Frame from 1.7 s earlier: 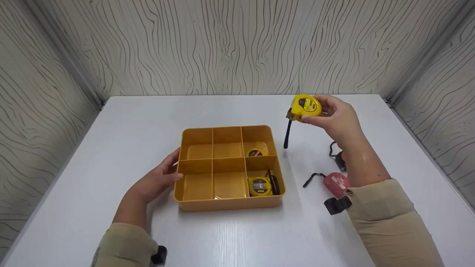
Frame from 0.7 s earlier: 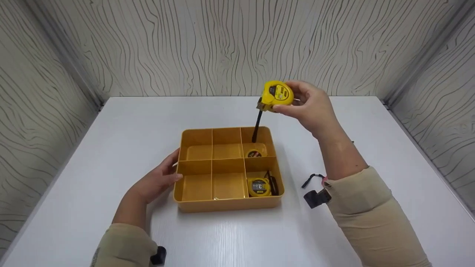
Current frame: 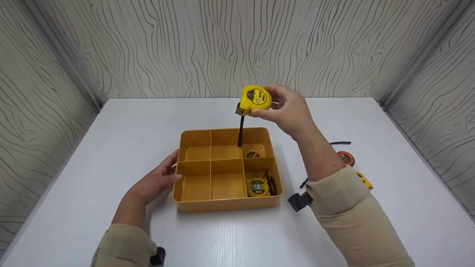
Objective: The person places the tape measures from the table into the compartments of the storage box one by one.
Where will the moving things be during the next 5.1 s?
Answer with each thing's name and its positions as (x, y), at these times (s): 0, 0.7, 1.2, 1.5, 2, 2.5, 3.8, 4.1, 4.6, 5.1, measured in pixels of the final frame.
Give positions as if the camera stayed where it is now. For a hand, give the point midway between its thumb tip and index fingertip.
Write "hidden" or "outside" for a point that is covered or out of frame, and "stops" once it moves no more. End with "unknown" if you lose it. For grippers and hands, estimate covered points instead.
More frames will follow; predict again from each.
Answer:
yellow tape measure with black strap: (255, 99) (241, 113) (239, 124) (236, 134) (231, 142) (229, 144) (229, 152) stops
right hand: (262, 106) (248, 119) (245, 131) (243, 140) (238, 148) (236, 149) (237, 150) (242, 148) (263, 141) (294, 145)

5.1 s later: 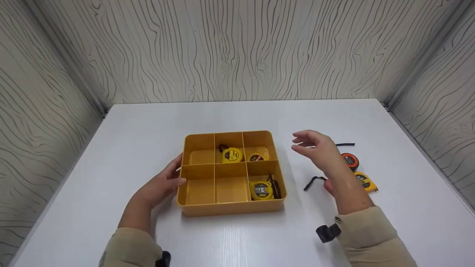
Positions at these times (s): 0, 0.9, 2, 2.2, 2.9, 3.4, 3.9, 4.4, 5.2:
pink tape measure: (329, 186) (329, 186) (337, 187) (334, 187) (331, 186) (329, 182) (327, 181) (324, 177) (314, 164)
right hand: (297, 147) (340, 172) (341, 189) (337, 189) (334, 191) (333, 187) (332, 186) (330, 181) (320, 170)

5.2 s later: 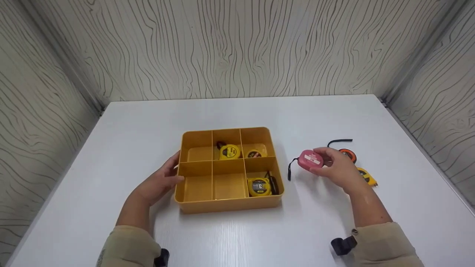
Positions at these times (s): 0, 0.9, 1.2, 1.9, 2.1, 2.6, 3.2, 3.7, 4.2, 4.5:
pink tape measure: (311, 160) (290, 155) (278, 157) (250, 163) (246, 165) (234, 172) (232, 174) (231, 177) (231, 179) (228, 188)
right hand: (317, 166) (296, 161) (284, 163) (256, 169) (250, 171) (240, 178) (237, 179) (237, 182) stops

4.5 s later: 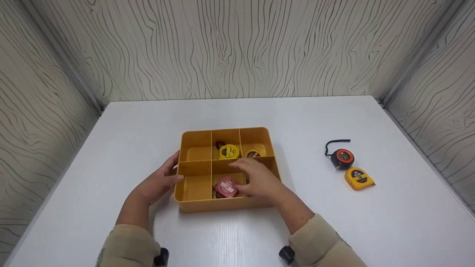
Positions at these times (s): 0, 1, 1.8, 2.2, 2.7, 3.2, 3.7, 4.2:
right hand: (238, 183) (252, 170) (314, 152) (335, 160) (351, 167) (361, 172) (364, 180) (362, 184)

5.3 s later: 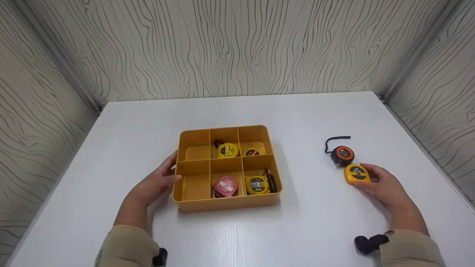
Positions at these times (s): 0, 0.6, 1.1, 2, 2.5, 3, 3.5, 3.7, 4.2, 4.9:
orange-yellow tape measure with black label: (356, 174) (354, 174) (352, 175) (352, 168) (342, 160) (323, 150) (301, 145) (292, 143) (266, 140) (231, 140)
right hand: (361, 181) (359, 181) (358, 182) (358, 175) (348, 166) (329, 157) (308, 152) (298, 150) (273, 146) (239, 147)

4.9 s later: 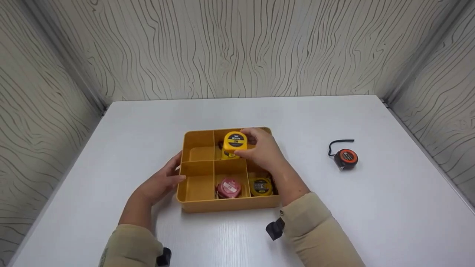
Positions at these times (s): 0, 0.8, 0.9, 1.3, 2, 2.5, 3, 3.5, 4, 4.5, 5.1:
orange-yellow tape measure with black label: (235, 142) (210, 143) (208, 144) (202, 145) (199, 149) (201, 158) stops
right hand: (243, 148) (218, 150) (216, 151) (211, 151) (207, 154) (209, 155) (214, 148) (221, 146) (248, 142) (283, 133) (321, 136)

